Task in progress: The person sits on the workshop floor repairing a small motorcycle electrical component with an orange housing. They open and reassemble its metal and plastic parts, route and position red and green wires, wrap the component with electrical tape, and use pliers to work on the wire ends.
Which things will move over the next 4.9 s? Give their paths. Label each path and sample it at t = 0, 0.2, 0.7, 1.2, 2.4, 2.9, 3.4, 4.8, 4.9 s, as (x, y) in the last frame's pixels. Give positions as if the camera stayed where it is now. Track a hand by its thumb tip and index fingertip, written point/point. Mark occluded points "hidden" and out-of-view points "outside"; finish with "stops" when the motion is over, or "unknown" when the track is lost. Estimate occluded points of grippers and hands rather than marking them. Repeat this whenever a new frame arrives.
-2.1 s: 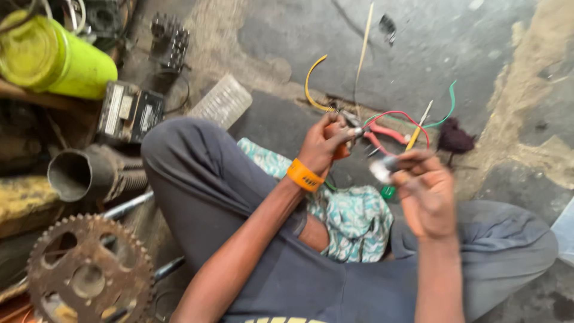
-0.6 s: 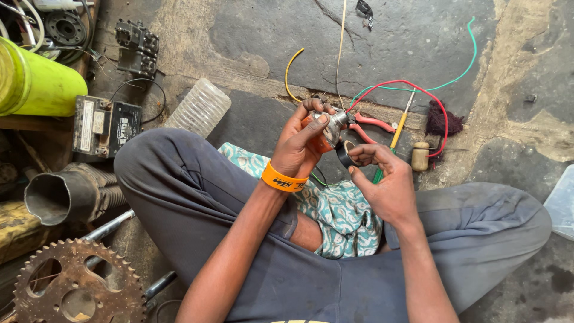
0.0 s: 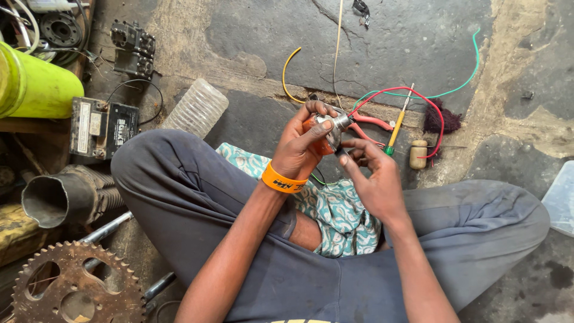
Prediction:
orange indicator lamp with red and green wires: (326, 133) (329, 137) (331, 141) (324, 141) (319, 145) (321, 142) (327, 143) (325, 148) (323, 148)
roll of black electrical tape: (346, 155) (350, 158) (357, 155) (352, 154) (344, 162) (348, 162) (363, 152) (363, 152) (359, 154)
left hand: (327, 126)/(324, 113) (327, 129)/(327, 117) (325, 132)/(326, 121) (317, 132)/(318, 121) (325, 142)/(318, 129) (331, 147)/(334, 123) (327, 144)/(339, 130) (330, 148)/(334, 141) (328, 144)/(332, 141)
right hand: (342, 162)/(344, 147) (344, 157)/(342, 150) (351, 152)/(355, 146) (339, 160)/(346, 152) (337, 159)/(336, 151) (340, 166)/(344, 150) (353, 165)/(361, 149) (351, 168)/(357, 155) (350, 173)/(354, 158)

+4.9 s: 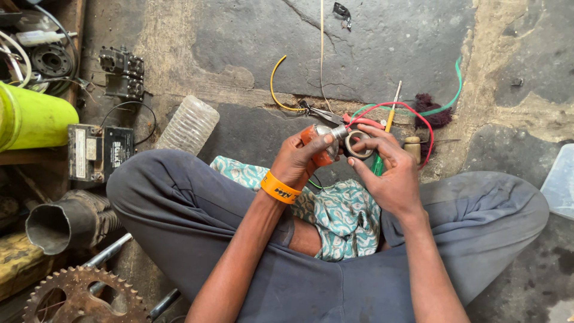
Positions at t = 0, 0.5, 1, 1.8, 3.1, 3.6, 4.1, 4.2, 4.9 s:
orange indicator lamp with red and green wires: (323, 143) (311, 141) (313, 136) (318, 138) (314, 137) (320, 138) (328, 139) (328, 139) (332, 146)
roll of black electrical tape: (359, 144) (350, 148) (362, 152) (352, 154) (345, 161) (350, 159) (350, 162) (352, 161) (357, 162)
left hand: (327, 137)/(331, 135) (314, 132)/(323, 133) (303, 122)/(319, 124) (308, 130)/(322, 131) (326, 135)/(323, 127) (336, 139)/(329, 135) (341, 137)/(337, 134) (341, 136)/(336, 132) (341, 142)/(334, 140)
right hand: (352, 164)/(354, 149) (357, 170)/(355, 155) (363, 165)/(363, 149) (348, 172)/(349, 158) (353, 168)/(363, 165) (365, 166)/(377, 162) (365, 166)/(363, 148) (368, 163)/(362, 146) (369, 163)/(367, 148)

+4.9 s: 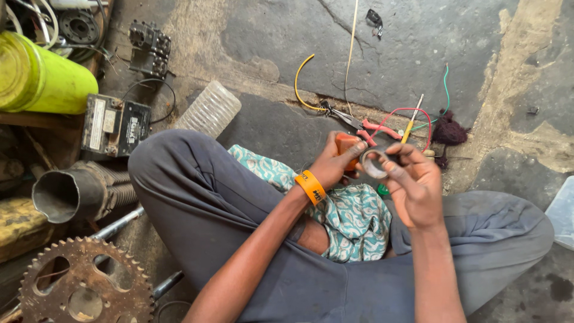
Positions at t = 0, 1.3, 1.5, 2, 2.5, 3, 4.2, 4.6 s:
orange indicator lamp with red and green wires: (349, 146) (350, 144) (351, 144) (348, 145) (349, 144) (352, 148) (361, 176) (367, 170)
roll of black electrical tape: (377, 163) (377, 167) (378, 166) (374, 164) (375, 157) (377, 153) (385, 172) (398, 162)
left hand: (360, 143)/(351, 141) (346, 128)/(362, 138) (348, 128)/(365, 133) (351, 131)/(357, 130) (354, 132)/(353, 131) (358, 138)/(359, 135) (371, 158)/(379, 170) (364, 155)/(385, 165)
right hand: (388, 166)/(388, 151) (388, 171)/(389, 158) (389, 172)/(390, 158) (381, 171)/(385, 159) (385, 164)/(390, 150) (387, 159)/(395, 146) (367, 190)/(366, 156) (378, 176)/(379, 155)

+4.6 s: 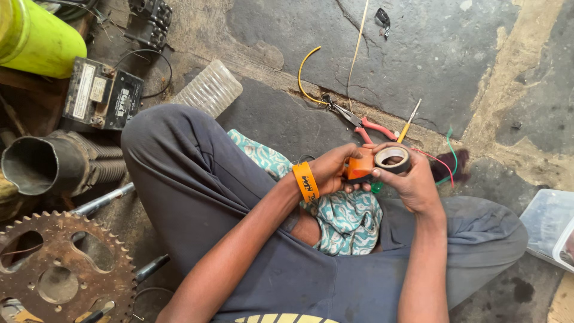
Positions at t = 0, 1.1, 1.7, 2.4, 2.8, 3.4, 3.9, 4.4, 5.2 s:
orange indicator lamp with red and green wires: (361, 166) (399, 166) (385, 142) (373, 145) (375, 140) (349, 147) (341, 130) (349, 126) (359, 137)
roll of black electrical tape: (393, 161) (423, 158) (404, 146) (382, 132) (411, 153) (355, 171) (343, 160) (354, 162) (391, 162)
left hand: (361, 151)/(379, 163) (394, 184)/(369, 162) (374, 153)/(384, 131) (365, 145)/(361, 133) (355, 131)/(360, 131) (348, 127)/(344, 136) (341, 116)/(334, 118) (348, 117)/(343, 109) (371, 141)/(358, 122)
right hand: (373, 173)/(374, 153) (433, 171)/(404, 148) (413, 154)/(385, 129) (402, 151)/(382, 134) (394, 154)/(398, 136) (341, 165)/(360, 145) (329, 179)/(358, 146) (348, 176)/(346, 172) (385, 180)/(384, 171)

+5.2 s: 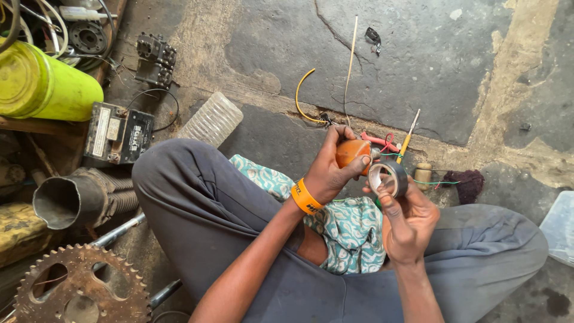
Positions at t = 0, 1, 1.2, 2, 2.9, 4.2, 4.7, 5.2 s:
orange indicator lamp with red and green wires: (355, 155) (349, 177) (345, 171) (345, 154) (340, 151) (346, 153) (356, 159) (358, 164)
roll of black electrical tape: (387, 179) (376, 166) (369, 172) (349, 190) (353, 187) (371, 175) (378, 171) (376, 184)
left hand: (367, 159)/(354, 141) (353, 154)/(361, 169) (351, 153)/(361, 155) (346, 163)/(350, 135) (347, 146)/(342, 131) (361, 155)/(351, 141) (359, 169)/(361, 144) (365, 179)/(368, 142)
right hand: (383, 198)/(382, 188) (383, 173)/(373, 168) (371, 186)/(366, 178) (348, 203)/(352, 176) (363, 201)/(360, 192) (376, 185)/(379, 175) (383, 181)/(384, 172) (381, 185)/(388, 171)

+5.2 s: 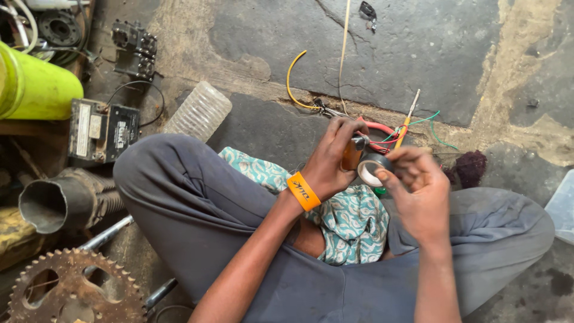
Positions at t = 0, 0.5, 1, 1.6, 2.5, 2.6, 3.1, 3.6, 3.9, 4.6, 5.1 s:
orange indicator lamp with red and green wires: (354, 151) (366, 155) (362, 164) (366, 176) (362, 179) (362, 180) (359, 170) (360, 166) (362, 169) (362, 173) (366, 175)
roll of black electrical tape: (374, 171) (382, 180) (390, 183) (381, 204) (378, 205) (379, 204) (382, 188) (386, 190) (389, 190) (393, 184) (401, 168)
left hand: (362, 166)/(365, 128) (357, 170)/(371, 134) (360, 174)/(371, 138) (358, 194)/(381, 157) (366, 201)/(374, 160) (366, 203)/(378, 156) (370, 193)/(372, 151) (370, 188)/(372, 143) (375, 191)/(381, 146) (373, 196)/(377, 160) (384, 198)/(379, 162)
right hand: (380, 173)/(387, 157) (364, 175)/(377, 166) (375, 171)/(383, 161) (401, 169)/(421, 162) (390, 181)/(405, 176) (391, 182)/(401, 177) (395, 182)/(394, 168) (378, 216)/(386, 179) (384, 214)/(388, 175) (392, 207)/(400, 172) (394, 190)/(426, 160)

